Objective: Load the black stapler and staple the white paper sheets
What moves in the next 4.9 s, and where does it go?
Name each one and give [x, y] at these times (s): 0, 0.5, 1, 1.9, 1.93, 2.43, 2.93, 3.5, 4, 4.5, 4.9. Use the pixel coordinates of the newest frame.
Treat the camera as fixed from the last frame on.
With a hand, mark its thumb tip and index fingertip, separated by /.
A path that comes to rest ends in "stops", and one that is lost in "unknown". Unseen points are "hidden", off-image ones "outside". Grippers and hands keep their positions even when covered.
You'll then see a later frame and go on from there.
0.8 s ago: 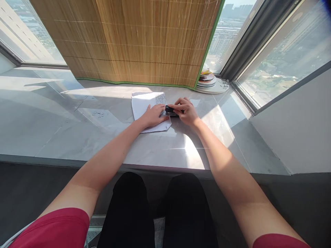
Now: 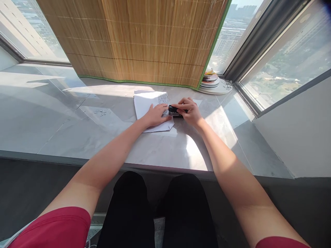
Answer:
black stapler: [175, 111] [175, 112] [174, 112] [185, 100] [182, 101] [164, 116] [198, 140] [199, 142] [171, 131] [143, 130] [144, 132]
white paper sheets: [152, 111] [152, 111] [152, 111] [158, 115] [159, 116] [159, 117] [188, 137] [189, 137] [162, 128] [134, 129] [135, 131]
left hand: [171, 117]/[173, 111] [172, 117]/[172, 111] [171, 117]/[172, 111] [171, 117]/[171, 105] [168, 114]/[169, 104] [140, 100]/[142, 97] [140, 102]/[142, 99] [140, 102]/[142, 99] [133, 102]/[132, 100] [112, 115]/[110, 110] [112, 114]/[111, 110]
right hand: [177, 108]/[170, 108] [176, 109]/[169, 108] [174, 110]/[168, 112] [182, 100]/[184, 100] [180, 101]/[182, 101] [167, 121]/[165, 117] [198, 145]/[201, 145] [189, 114]/[191, 107] [161, 110]/[164, 103] [133, 110]/[136, 103] [135, 112]/[137, 105]

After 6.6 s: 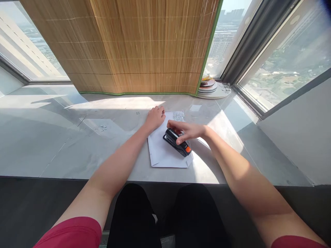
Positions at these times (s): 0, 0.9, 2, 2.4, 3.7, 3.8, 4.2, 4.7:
black stapler: [177, 142] [173, 117] stops
left hand: [162, 115]/[165, 114] [163, 114]/[165, 115] [159, 108]/[161, 109] [156, 107]/[159, 108] [153, 105]/[155, 106] stops
right hand: [174, 145]/[174, 132] [175, 115]/[169, 106] [172, 113]/[166, 112] [183, 108]/[183, 111] [184, 117]/[180, 116] [184, 117]/[180, 116] [184, 116]/[181, 116] [183, 114]/[180, 116]

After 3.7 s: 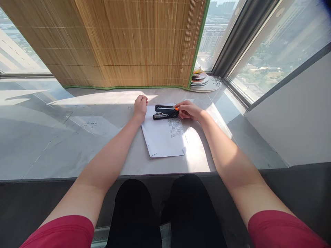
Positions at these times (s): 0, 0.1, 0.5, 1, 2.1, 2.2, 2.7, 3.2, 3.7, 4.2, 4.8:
black stapler: [166, 112] [166, 112] [166, 112] [166, 111] [166, 112] [165, 112] [165, 112] [166, 112] [166, 112] [172, 98] [167, 99]
left hand: [145, 99]/[147, 101] [145, 99]/[147, 100] [146, 100]/[148, 101] [146, 100]/[148, 101] [147, 100]/[148, 101] [147, 100]/[148, 101] [147, 99]/[148, 101] [139, 98]/[139, 100] [142, 99]/[143, 100] [156, 98]/[157, 101] [157, 94]/[156, 101]
right hand: [177, 111]/[173, 110] [177, 111]/[173, 110] [177, 110]/[173, 110] [175, 108]/[172, 110] [175, 109]/[169, 117] [175, 109]/[168, 116] [175, 110]/[169, 115] [175, 104]/[171, 111] [165, 115]/[166, 110] [173, 99]/[171, 95] [170, 102]/[164, 99]

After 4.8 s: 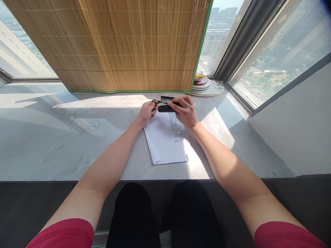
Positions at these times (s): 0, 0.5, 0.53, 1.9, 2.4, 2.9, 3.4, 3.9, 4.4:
black stapler: [168, 104] [172, 104] [174, 104] [169, 128] stops
small strip of staples: hidden hidden hidden [167, 112] [168, 110] [169, 112] [169, 113] [187, 106] [187, 106]
left hand: [159, 99]/[158, 105] [157, 99]/[157, 104] [156, 99]/[157, 103] [169, 110]/[165, 111] [171, 114]/[168, 110] [172, 116]/[169, 112] [171, 117]/[168, 113] [151, 103]/[150, 104] [146, 109]/[144, 108]
right hand: [172, 107]/[165, 104] [173, 105]/[172, 101] [173, 105]/[173, 102] [165, 115]/[168, 112] [167, 112]/[169, 111] [167, 113]/[170, 112] [167, 114]/[169, 114] [187, 106]/[186, 106] [187, 107]/[187, 106]

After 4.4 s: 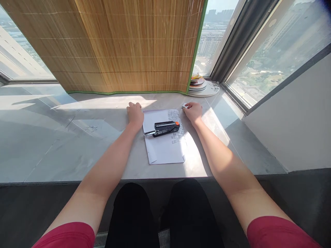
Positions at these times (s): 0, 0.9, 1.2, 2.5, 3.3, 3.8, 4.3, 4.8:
black stapler: [165, 128] [163, 126] [172, 106] [170, 110] [170, 111] [171, 110] [178, 109] [171, 116]
left hand: [144, 109]/[142, 108] [151, 104]/[151, 102] [150, 102]/[150, 101] [158, 108]/[158, 105] [161, 113]/[161, 109] [160, 113]/[161, 107] [161, 112]/[160, 107] [166, 125]/[165, 109]
right hand: [184, 108]/[184, 107] [167, 130]/[162, 123] [172, 109]/[171, 102] [169, 113]/[168, 106] [170, 114]/[168, 108] [173, 112]/[171, 106] [180, 108]/[178, 104] [176, 116]/[170, 113]

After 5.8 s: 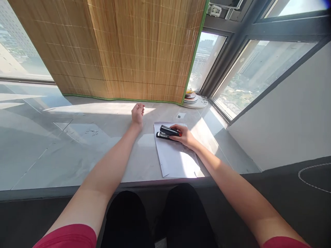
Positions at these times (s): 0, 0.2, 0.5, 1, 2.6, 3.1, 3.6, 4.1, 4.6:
black stapler: [169, 133] [178, 136] [179, 134] [166, 130] [158, 125] [157, 125] [163, 125] [183, 114] [184, 118]
white paper sheets: [176, 150] [181, 149] [186, 147] [175, 141] [169, 143] [169, 143] [169, 143] [163, 138] [159, 134]
left hand: [142, 100]/[145, 108] [142, 100]/[144, 108] [142, 101]/[144, 108] [135, 109]/[138, 115] [103, 132]/[104, 135] [121, 126]/[123, 128] [154, 121]/[157, 119] [163, 123]/[167, 121] [173, 131]/[175, 135]

